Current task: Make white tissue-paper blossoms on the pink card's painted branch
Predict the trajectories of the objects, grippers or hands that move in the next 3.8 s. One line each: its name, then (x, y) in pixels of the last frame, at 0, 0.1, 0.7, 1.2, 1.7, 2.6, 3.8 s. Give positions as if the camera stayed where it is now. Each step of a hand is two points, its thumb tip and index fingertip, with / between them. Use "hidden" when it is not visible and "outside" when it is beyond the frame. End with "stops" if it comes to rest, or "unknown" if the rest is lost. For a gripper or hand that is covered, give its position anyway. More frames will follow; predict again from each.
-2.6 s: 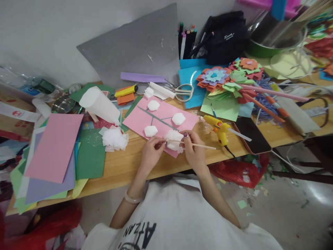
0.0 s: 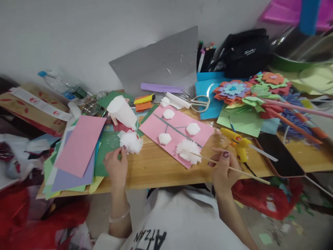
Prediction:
thin wooden stick: (229, 167) (232, 168) (239, 169) (211, 160) (211, 161) (217, 166) (208, 158)
small white tissue piece: hidden hidden (129, 138) (172, 154) (176, 155) (181, 156) (187, 150)
left hand: (125, 149)/(126, 149) (128, 148)/(129, 146) (134, 145)/(130, 144) (171, 152)/(166, 144) (174, 156)/(171, 148) (180, 160)/(177, 150) (181, 150)/(181, 142)
right hand: (224, 153)/(212, 151) (227, 153)/(213, 152) (234, 153)/(220, 153) (210, 148)/(197, 148) (214, 149)/(201, 149) (217, 153)/(205, 152) (206, 148)/(200, 143)

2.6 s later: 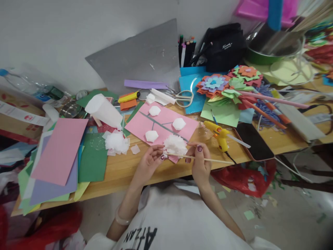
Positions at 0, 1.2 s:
thin wooden stick: (199, 158) (193, 152)
small white tissue piece: (166, 153) (173, 146)
left hand: (165, 157)/(163, 147) (167, 146)/(167, 139)
right hand: (198, 146)/(188, 146) (189, 142)/(184, 138)

